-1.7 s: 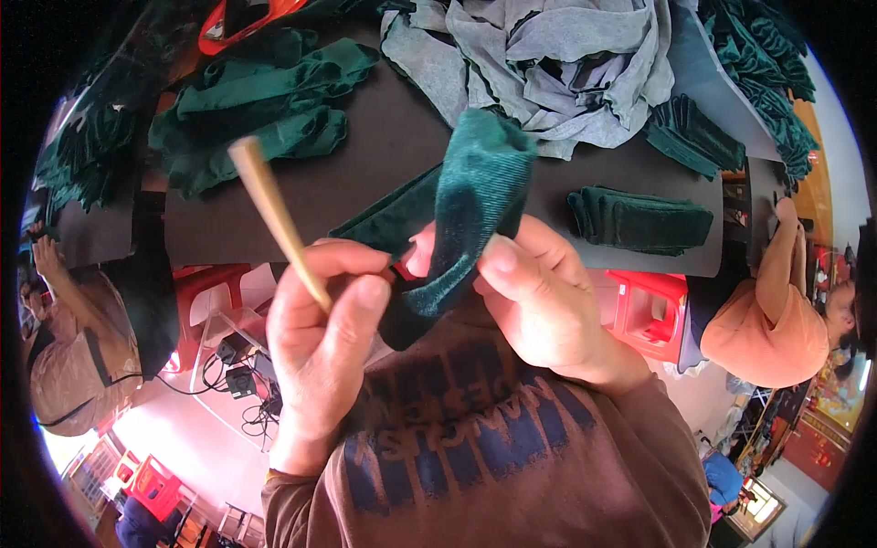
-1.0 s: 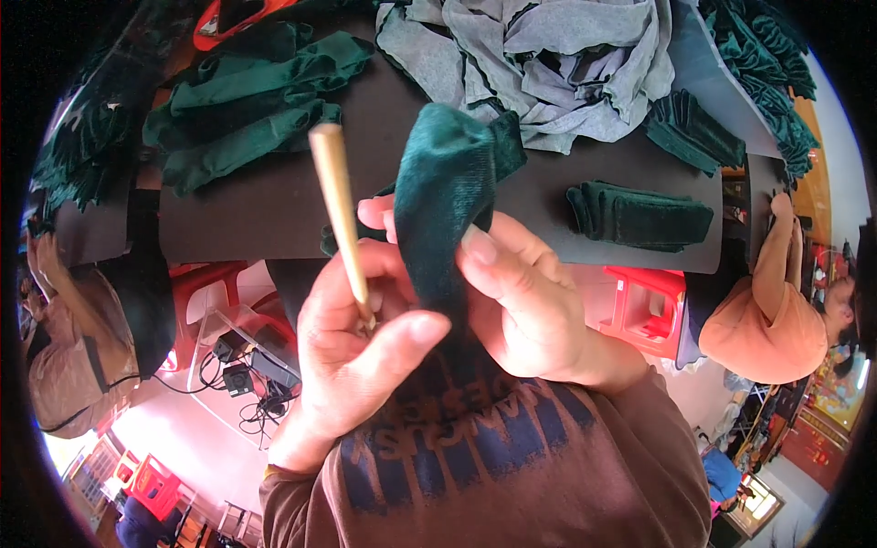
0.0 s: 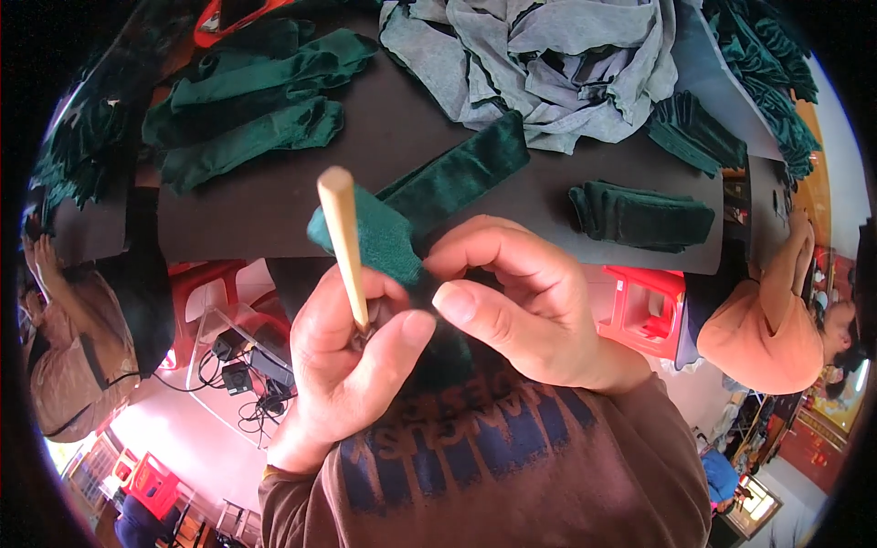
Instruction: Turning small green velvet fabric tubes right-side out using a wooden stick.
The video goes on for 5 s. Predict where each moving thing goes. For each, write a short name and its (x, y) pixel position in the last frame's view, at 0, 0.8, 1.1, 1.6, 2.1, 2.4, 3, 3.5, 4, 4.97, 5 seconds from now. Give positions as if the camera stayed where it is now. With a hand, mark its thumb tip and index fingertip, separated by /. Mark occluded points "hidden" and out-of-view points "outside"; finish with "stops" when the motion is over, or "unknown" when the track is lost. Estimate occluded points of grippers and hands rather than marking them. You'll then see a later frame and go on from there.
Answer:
wooden stick: (349, 260) (308, 266) (301, 251) (267, 260) (287, 249) (308, 249) (389, 320) (384, 331) (378, 341) hidden hidden
green velvet tube: (406, 274) (412, 282) (417, 286) (400, 292) (416, 304) (420, 302) (428, 245) (387, 279) (405, 294) stops
left hand: (405, 312)/(393, 295) (406, 307)/(386, 294) (377, 302)/(367, 285) (362, 308)/(346, 286) (364, 302)/(362, 288) (363, 305)/(366, 291) (380, 341)/(394, 349) (357, 332)/(391, 335) (369, 347)/(398, 362) (389, 343)/(399, 343) (386, 341)/(398, 341)
right hand: (440, 307)/(436, 277) (449, 283)/(429, 292) (448, 273)/(436, 289) (439, 313)/(458, 283) (448, 298)/(450, 284) (449, 305)/(456, 290) (459, 277)/(466, 256) (406, 346)/(410, 321) (443, 281)/(402, 261) (420, 300)/(397, 266) (420, 298)/(394, 265)

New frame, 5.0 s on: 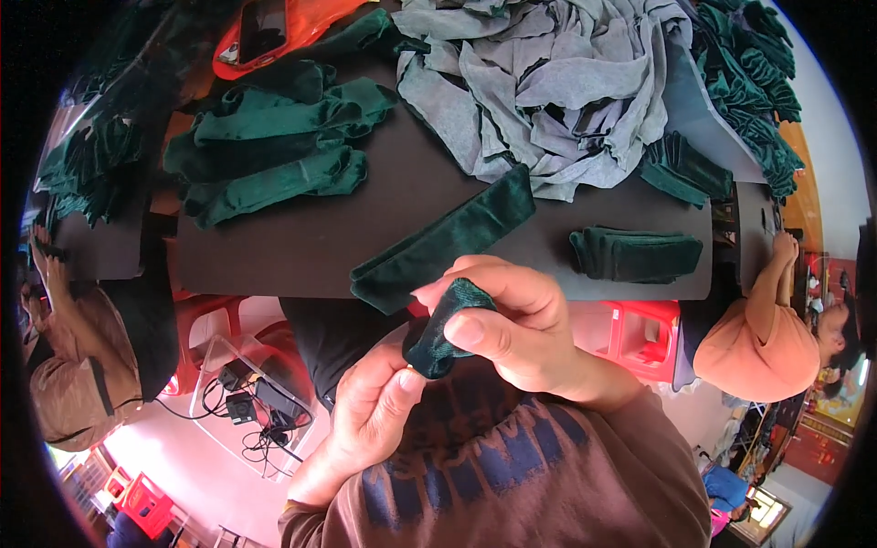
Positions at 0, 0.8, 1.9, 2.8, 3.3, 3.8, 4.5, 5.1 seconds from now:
green velvet tube: (438, 333) (449, 346) (471, 347) (429, 337) (431, 339) (448, 331) (438, 342) (450, 356)
left hand: (414, 376)/(420, 376) (420, 385)/(421, 372) (435, 390)/(430, 380) (404, 380)/(424, 359) (417, 383)/(422, 369) (431, 374)/(433, 365) (412, 373)/(421, 357) (416, 372)/(424, 361)
right hand: (452, 340)/(429, 312) (427, 366)/(420, 344) (456, 361)/(448, 316) (467, 460)/(479, 421) (433, 365)/(443, 349) (466, 343)/(474, 330) (438, 363)/(449, 353) (463, 342)/(428, 323)

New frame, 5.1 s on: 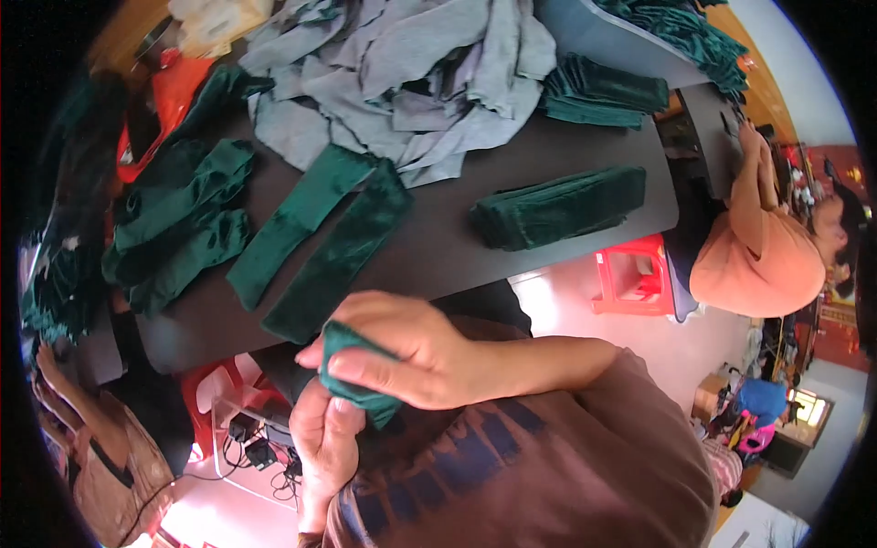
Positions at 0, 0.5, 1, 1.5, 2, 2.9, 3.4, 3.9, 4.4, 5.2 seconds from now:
wooden stick: hidden hidden hidden hidden hidden (289, 338) (265, 389) (252, 282) (224, 261) (215, 250)
green velvet tube: (359, 379) (374, 365) (355, 377) (360, 371) (357, 372) (348, 340) (338, 349) (316, 271) (306, 287) (306, 287)
green velvet tube: (297, 219) (297, 219) (297, 219) (297, 219) (297, 219) (297, 219) (297, 219) (297, 219) (297, 219) (270, 211)
left hand: (338, 399)/(354, 383) (352, 394)/(361, 393) (347, 406)/(353, 386) (359, 402)/(358, 390) (365, 396)/(361, 374) (357, 417)/(309, 344) (315, 416)/(291, 389) (280, 322)/(263, 306) (244, 300)/(229, 289) (230, 298)/(219, 290)
right hand: (342, 373)/(315, 359) (376, 347)/(332, 329) (344, 397)/(340, 378) (340, 395)/(320, 386) (338, 400)/(314, 398) (420, 227)/(317, 255) (430, 223)/(387, 208) (379, 179)/(389, 142) (346, 253)/(327, 223) (335, 155)/(315, 148)

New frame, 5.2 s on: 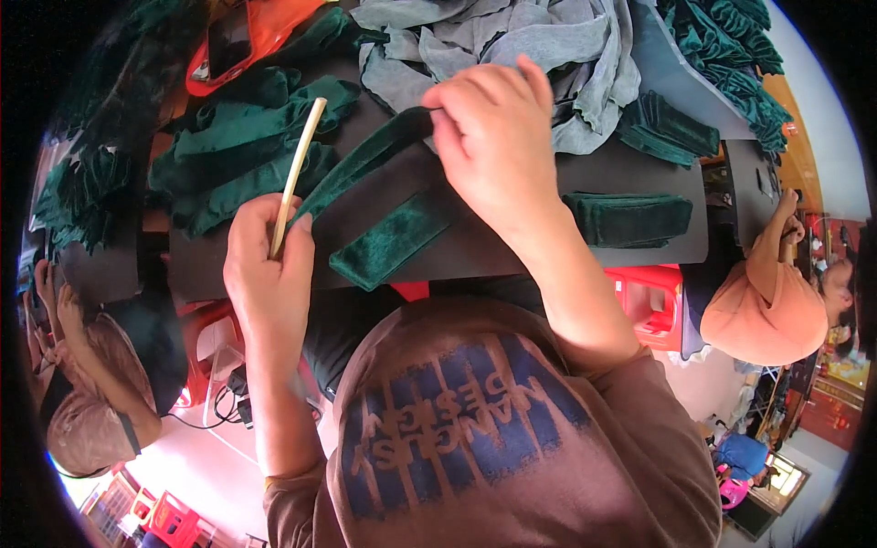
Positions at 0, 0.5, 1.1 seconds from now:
wooden stick: (293, 178) (367, 266) (379, 333)
green velvet tube: (370, 153) (411, 211) (415, 218)
left hand: (297, 231)/(286, 220) (328, 276)/(329, 271) (342, 300)/(350, 291)
right hand: (448, 120)/(434, 108) (504, 182)/(493, 175) (501, 202)/(481, 180)

